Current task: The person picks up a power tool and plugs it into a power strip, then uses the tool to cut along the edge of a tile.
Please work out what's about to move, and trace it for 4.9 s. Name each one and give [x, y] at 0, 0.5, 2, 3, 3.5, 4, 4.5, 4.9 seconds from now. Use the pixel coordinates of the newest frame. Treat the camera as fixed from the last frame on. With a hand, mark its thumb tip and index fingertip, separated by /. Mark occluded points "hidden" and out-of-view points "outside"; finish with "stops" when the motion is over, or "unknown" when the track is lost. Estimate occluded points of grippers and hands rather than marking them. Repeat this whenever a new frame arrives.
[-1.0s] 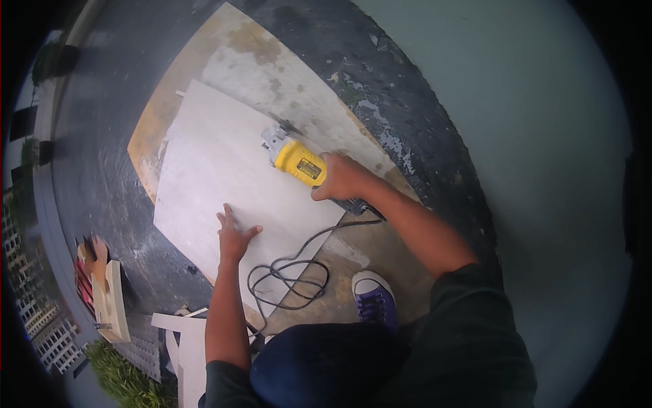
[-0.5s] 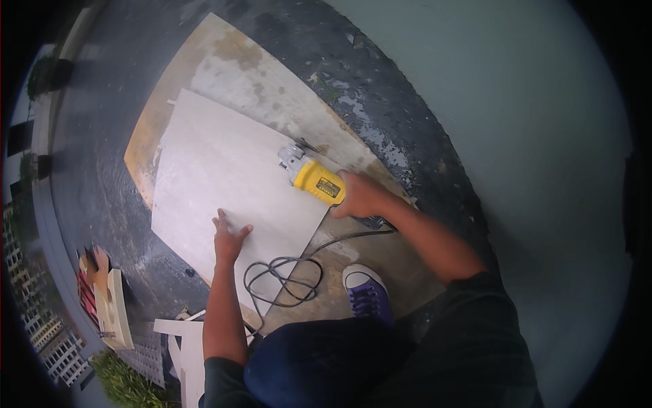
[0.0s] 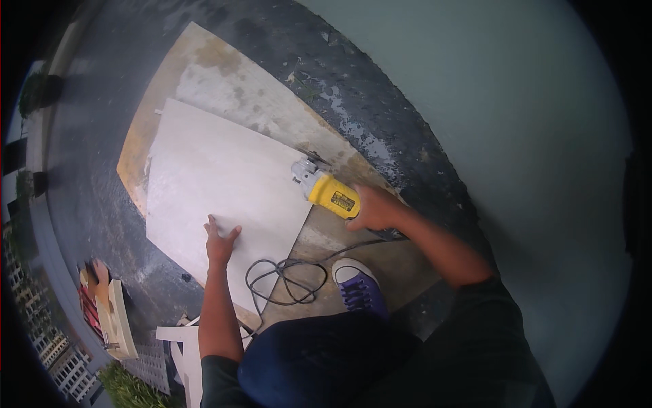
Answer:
yellow angle grinder with black cord: [337, 197] [327, 189] [55, 338] hidden hidden hidden hidden outside
white power strip: hidden hidden [293, 373] outside hidden hidden hidden outside
left hand: [240, 228]/[208, 216] [260, 230]/[257, 223] [247, 351]/[268, 342] unknown
right hand: [350, 226]/[355, 198] [333, 229]/[340, 197] [85, 374]/[67, 323] unknown

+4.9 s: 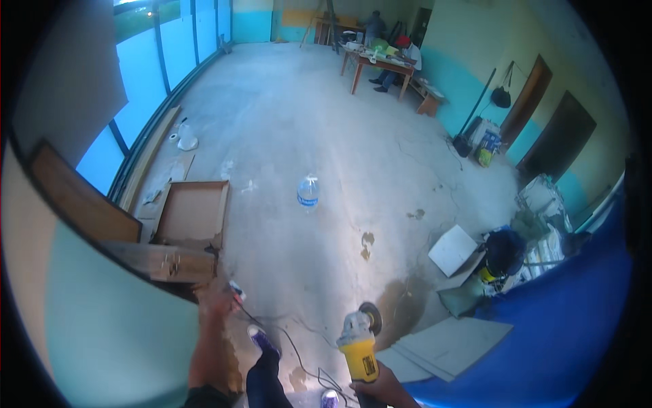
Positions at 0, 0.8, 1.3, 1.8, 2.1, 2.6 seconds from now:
yellow angle grinder with black cord: [361, 357] [304, 260] [285, 258] [270, 250] [260, 252] [262, 255]
white power strip: [236, 292] [249, 285] [252, 277] stops
left hand: [231, 293]/[233, 292] [264, 301]/[260, 300] [306, 343]/[310, 342] [299, 308]/[297, 308] [290, 302]/[286, 303] [290, 303]/[288, 303]
right hand: [349, 385]/[358, 365] [302, 280]/[310, 271] [284, 270]/[293, 261] [277, 259]/[279, 247] [266, 261]/[267, 250] [268, 263]/[267, 250]

